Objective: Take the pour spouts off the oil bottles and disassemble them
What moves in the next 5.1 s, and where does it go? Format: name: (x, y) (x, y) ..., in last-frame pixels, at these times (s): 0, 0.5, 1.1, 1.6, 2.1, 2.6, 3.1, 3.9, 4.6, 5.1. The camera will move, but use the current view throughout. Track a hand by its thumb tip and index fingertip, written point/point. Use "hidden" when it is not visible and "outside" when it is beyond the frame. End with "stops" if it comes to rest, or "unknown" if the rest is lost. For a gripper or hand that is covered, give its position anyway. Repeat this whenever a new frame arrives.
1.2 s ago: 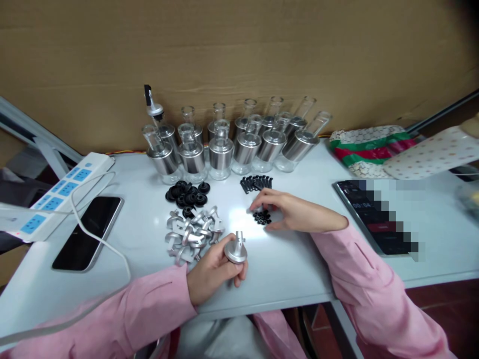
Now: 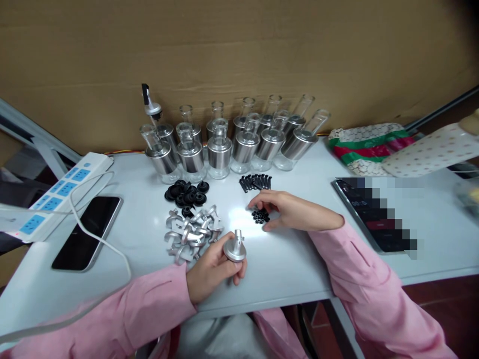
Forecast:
silver spout body: (235, 248) (231, 244) (230, 244) (234, 242) (235, 244) (235, 245) (240, 256) (236, 245) (236, 240) (245, 247)
left hand: (248, 260)/(237, 259) (237, 257)/(236, 263) (231, 257)/(224, 273) (240, 252)/(226, 273) (243, 254)/(223, 273) (231, 245)/(224, 273) unknown
right hand: (264, 228)/(250, 210) (247, 241)/(236, 227) (241, 223)/(227, 226) (243, 228)/(237, 231) (242, 225)/(244, 233) (244, 246)/(245, 237) (255, 273)/(243, 272) (242, 248)/(234, 245) (239, 243)/(237, 238) (239, 236)/(255, 245)

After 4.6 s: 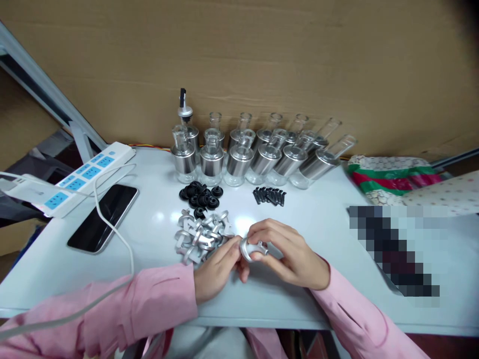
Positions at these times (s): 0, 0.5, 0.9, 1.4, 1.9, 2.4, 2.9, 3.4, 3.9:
silver spout body: (249, 249) (257, 258) (251, 259) (253, 249) (263, 263) (246, 247) (250, 208) (238, 210) (211, 226)
black ribbed stopper: hidden hidden hidden (245, 250) (250, 264) (234, 247) (168, 191) (176, 186) (176, 186)
left hand: (241, 241)/(249, 258) (256, 258)/(255, 270) (250, 255)/(248, 271) (247, 241)/(239, 262) (253, 254)/(232, 268) (231, 240)/(215, 262) (167, 195)/(162, 196) (172, 189)/(177, 181) (188, 282)/(202, 214)
right hand: (254, 253)/(251, 248) (253, 246)/(267, 258) (251, 251)/(269, 264) (262, 255)/(259, 257) (273, 276)/(272, 265) (260, 256)/(255, 246) (261, 207)/(254, 223) (244, 211)/(239, 209) (226, 232)/(218, 232)

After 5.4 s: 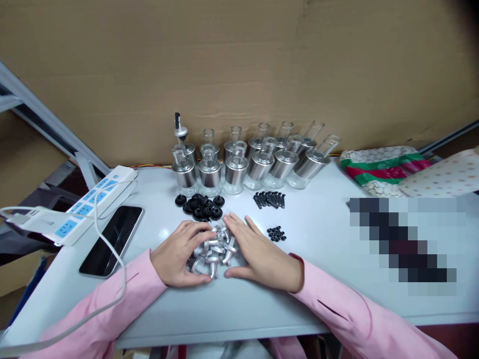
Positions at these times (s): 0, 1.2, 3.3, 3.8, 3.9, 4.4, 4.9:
glass oil bottle with steel sleeve: (187, 153) (187, 153) (210, 240) (208, 242) stops
silver pour spout with black stopper: (181, 132) (181, 132) (261, 209) (266, 226) (268, 229) (274, 251) (275, 248)
black spout lever: (177, 120) (177, 120) (283, 198) (288, 216) (293, 219) (312, 257) (313, 256)
pile of silver spout bodies: (213, 251) (215, 250) (211, 263) stops
left hand: (211, 278)/(218, 236) (211, 281)/(218, 238) (185, 259)/(196, 274) unknown
right hand: (224, 276)/(219, 221) (234, 270)/(221, 221) (271, 214)/(265, 208) (262, 204)/(261, 227) (267, 204)/(264, 228) (277, 235)/(265, 245) (281, 236)/(266, 241)

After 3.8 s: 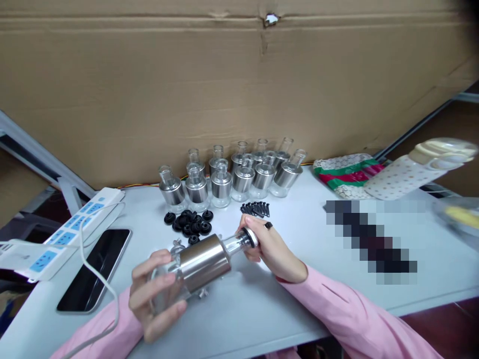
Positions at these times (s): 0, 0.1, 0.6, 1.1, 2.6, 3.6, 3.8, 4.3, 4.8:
glass oil bottle with steel sleeve: (197, 260) (197, 261) (194, 264) (196, 262) (117, 198) (159, 179) (175, 172) stops
silver pour spout with black stopper: (251, 237) (253, 240) (257, 261) (258, 258) (263, 220) (271, 211) (268, 210) (241, 229) (223, 258)
black spout lever: (268, 225) (272, 228) (287, 263) (288, 261) hidden hidden hidden hidden (230, 251)
right hand: (243, 217)/(246, 239) (247, 216)/(248, 239) (258, 244)/(248, 255) (261, 245)/(249, 252) (273, 201)/(255, 215) (286, 189)/(265, 208) (280, 191)/(263, 208) (241, 219)/(237, 224) (227, 264)/(220, 242)

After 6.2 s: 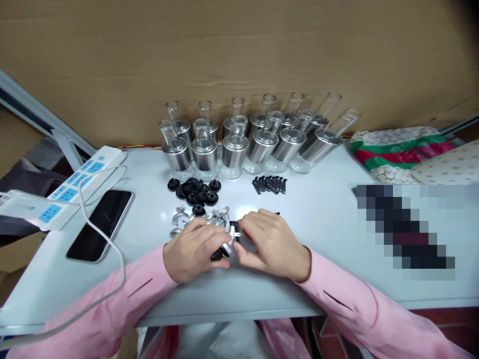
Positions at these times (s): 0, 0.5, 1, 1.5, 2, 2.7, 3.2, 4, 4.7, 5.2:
silver pour spout with black stopper: (225, 247) (226, 253) (224, 254) (223, 256) (223, 255) (229, 244) (254, 249) (244, 232) (230, 244) (230, 245)
black spout lever: (236, 231) (231, 231) (230, 232) (229, 233) (236, 243) (230, 226) (241, 225) (259, 224) (247, 239) (245, 238)
left hand: (232, 267)/(232, 239) (231, 260)/(233, 251) (228, 260)/(233, 248) (226, 268)/(233, 250) (225, 274)/(229, 258) (227, 252)/(230, 244) (221, 245)/(227, 249) (230, 247)/(229, 233) (230, 251)/(223, 241) (229, 255)/(220, 249)
right hand: (232, 241)/(243, 244) (236, 241)/(238, 249) (237, 240)/(238, 251) (239, 239)/(239, 252) (229, 260)/(230, 234) (235, 235)/(242, 240) (256, 234)/(247, 232) (245, 243)/(237, 221) (236, 258)/(231, 239) (236, 253)/(235, 225)

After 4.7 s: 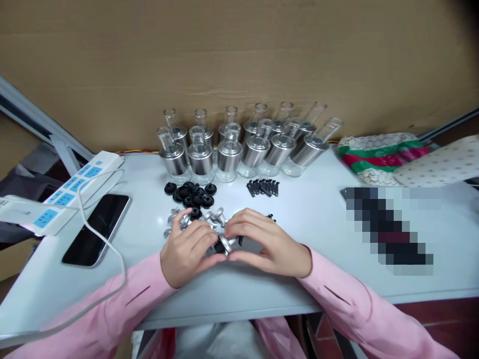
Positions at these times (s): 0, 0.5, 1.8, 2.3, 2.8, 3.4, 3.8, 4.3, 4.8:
silver pour spout with black stopper: (225, 244) (224, 246) (222, 264) (202, 255) (210, 254) stops
black spout lever: (240, 239) (238, 238) (235, 250) (261, 199) (275, 186) stops
left hand: (224, 252)/(218, 242) (224, 256)/(215, 250) (230, 278)/(219, 260) (208, 264)/(208, 242) (213, 264)/(214, 241) (214, 265)/(216, 242) (214, 265)/(216, 242) (213, 266)/(215, 243) (213, 270)/(216, 242)
right hand: (230, 258)/(225, 239) (230, 253)/(229, 226) (231, 260)/(233, 244) (264, 199)/(266, 206) (280, 187)/(273, 186) (285, 188)/(278, 182) (282, 191)/(274, 181) (287, 191)/(276, 183) (287, 184)/(280, 175)

